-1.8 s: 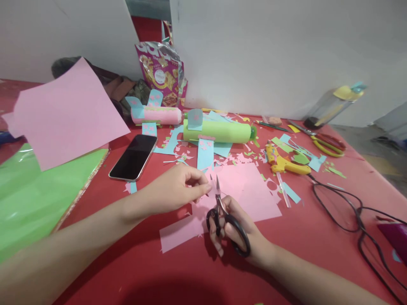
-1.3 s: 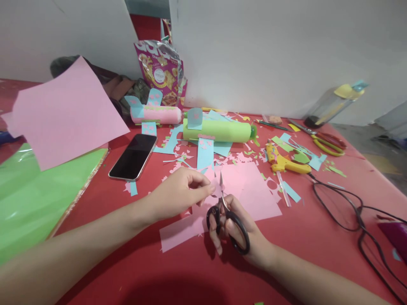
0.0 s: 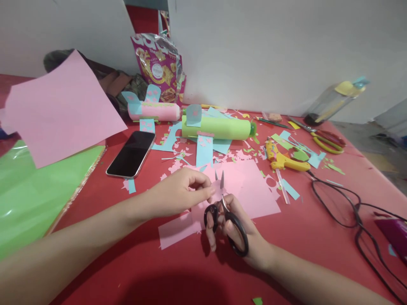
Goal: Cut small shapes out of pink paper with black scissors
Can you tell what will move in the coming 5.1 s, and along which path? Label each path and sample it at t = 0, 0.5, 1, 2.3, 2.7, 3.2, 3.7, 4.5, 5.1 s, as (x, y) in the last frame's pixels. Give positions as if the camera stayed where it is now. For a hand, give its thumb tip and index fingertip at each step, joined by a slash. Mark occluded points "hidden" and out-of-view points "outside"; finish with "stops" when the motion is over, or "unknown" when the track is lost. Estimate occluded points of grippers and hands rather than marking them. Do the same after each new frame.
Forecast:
small pink paper piece: (217, 186) (214, 185) (214, 185) (211, 180) (211, 177) (211, 179) stops
left hand: (216, 188)/(200, 200) (207, 185)/(198, 195) (212, 184)/(204, 197) (208, 182)/(200, 191) (211, 176)/(201, 187) (209, 181)/(202, 191) (210, 182)/(198, 192) stops
right hand: (228, 222)/(226, 217) (226, 223)/(227, 216) (225, 224)/(226, 218) (221, 224)/(226, 217) (222, 226)/(226, 217) (221, 229)/(224, 218) stops

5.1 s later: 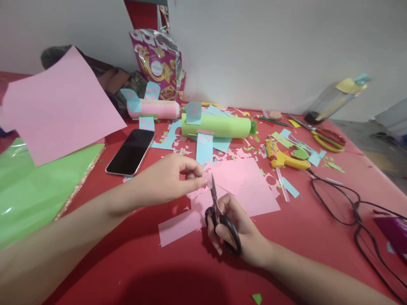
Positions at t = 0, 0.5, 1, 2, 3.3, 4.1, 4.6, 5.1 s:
small pink paper piece: (209, 178) (209, 173) (209, 176) (209, 180) (214, 182) (217, 185) (219, 186) (222, 187)
left hand: (212, 179)/(199, 191) (209, 174)/(199, 183) (209, 175)/(199, 186) (208, 180)/(200, 189) (215, 181)/(205, 193) (214, 187)/(212, 203) (220, 188)/(216, 207) (220, 190)/(218, 208)
right hand: (219, 226)/(225, 217) (218, 225)/(225, 217) (217, 227)/(223, 215) (217, 228)/(222, 214) (224, 220)/(228, 211) (224, 218)/(226, 213) (222, 218)/(225, 215) (226, 219)/(225, 215)

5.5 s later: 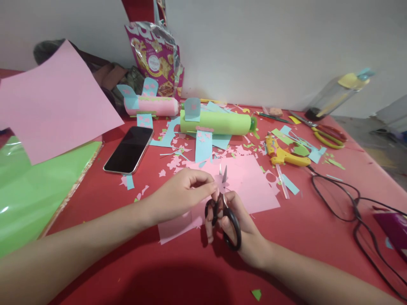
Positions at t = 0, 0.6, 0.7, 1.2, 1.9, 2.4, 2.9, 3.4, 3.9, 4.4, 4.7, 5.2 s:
black-handled scissors: (222, 207) (221, 207) (221, 207) (220, 206) (220, 207) (217, 210) (216, 211) (215, 211) (217, 210) (220, 206) stops
small pink paper piece: (219, 182) (217, 182) (216, 181) (215, 175) (214, 177) (212, 174) (210, 175) (208, 176) (211, 181) (215, 181) (216, 183) (217, 183)
left hand: (215, 185)/(211, 202) (211, 184)/(201, 199) (211, 183)/(202, 198) (214, 175)/(203, 189) (211, 180)/(201, 192) (210, 173)/(201, 184) (209, 174)/(202, 185) (208, 175)/(200, 184) (208, 179)/(201, 190) (213, 178)/(208, 190) (213, 182)/(210, 192) (217, 183)/(211, 197)
right hand: (224, 217)/(225, 213) (224, 218)/(224, 213) (224, 219)/(225, 213) (221, 218)/(225, 212) (221, 221)/(225, 214) (217, 223)/(222, 215) (216, 227)/(222, 216) (215, 226)/(221, 215) (218, 222)/(222, 212) (221, 219)/(224, 211) stops

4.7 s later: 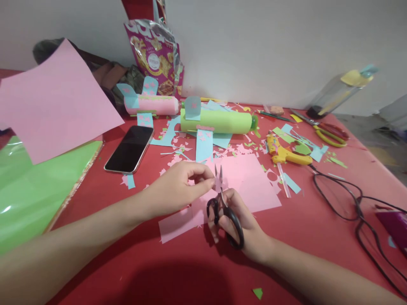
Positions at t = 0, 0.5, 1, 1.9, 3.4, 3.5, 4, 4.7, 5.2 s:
small pink paper piece: (217, 182) (219, 182) (219, 182) (216, 183) (211, 170) (211, 170) (210, 169) (212, 175) (213, 176)
left hand: (214, 181)/(211, 192) (218, 182)/(212, 196) (216, 183)/(212, 195) (212, 180)/(205, 193) (212, 169)/(202, 176) (212, 169)/(202, 176) (212, 169)/(202, 181) (212, 172)/(204, 184) (214, 174)/(204, 187)
right hand: (222, 215)/(226, 209) (222, 218)/(225, 212) (220, 216)/(224, 212) (219, 218)/(224, 211) (216, 224)/(221, 217) (216, 223)/(221, 216) (217, 221)/(222, 213) (223, 223)/(225, 212) (222, 222)/(224, 212)

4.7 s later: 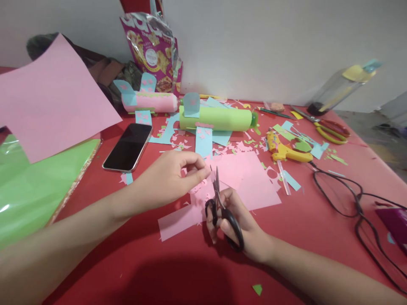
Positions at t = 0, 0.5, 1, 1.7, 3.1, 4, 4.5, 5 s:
black-handled scissors: (219, 206) (220, 206) (219, 206) (220, 204) (221, 204) (219, 205) (218, 206) (234, 192)
small pink paper piece: (212, 172) (213, 174) (212, 174) (216, 179) (216, 180) (211, 171) (210, 169) (215, 196)
left hand: (212, 169)/(203, 182) (213, 172)/(203, 185) (212, 171)/(202, 185) (215, 177)/(204, 190) (215, 180)/(206, 191) (209, 170)/(202, 178) (209, 166)/(202, 174) (208, 191)/(204, 201)
right hand: (222, 221)/(225, 210) (222, 220)/(224, 209) (219, 220)/(224, 211) (222, 218)/(224, 209) (223, 217)/(225, 210) (220, 218)/(224, 210) (218, 220)/(223, 211) (218, 206)/(233, 196)

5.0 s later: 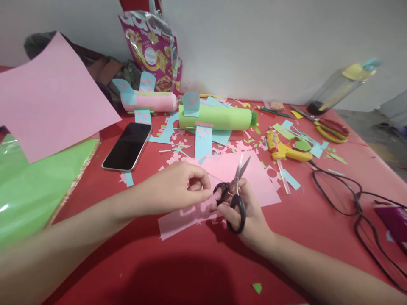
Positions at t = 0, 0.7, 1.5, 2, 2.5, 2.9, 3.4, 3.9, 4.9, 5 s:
black-handled scissors: (234, 191) (238, 188) (219, 203) (218, 203) (221, 201) (221, 200) (221, 200) (221, 201) stops
small pink paper piece: (215, 195) (220, 196) (209, 171) (210, 177) (214, 181) (217, 181) (216, 180) (215, 180) (210, 171) (210, 170)
left hand: (208, 190)/(204, 200) (217, 194)/(213, 205) (208, 169)/(201, 179) (208, 176)/(201, 187) (212, 179)/(206, 190) (218, 182)/(209, 193) (215, 180)/(208, 191) (211, 180)/(206, 190) (208, 169)/(200, 177) (208, 168)/(200, 176)
right hand: (217, 205)/(233, 196) (219, 196)/(238, 190) (216, 222)/(223, 206) (218, 223)/(221, 207) (225, 212)/(225, 206) (225, 213)/(224, 207) (223, 212)/(223, 207) (221, 213)/(223, 207) (218, 217)/(223, 208) (218, 217)/(223, 209)

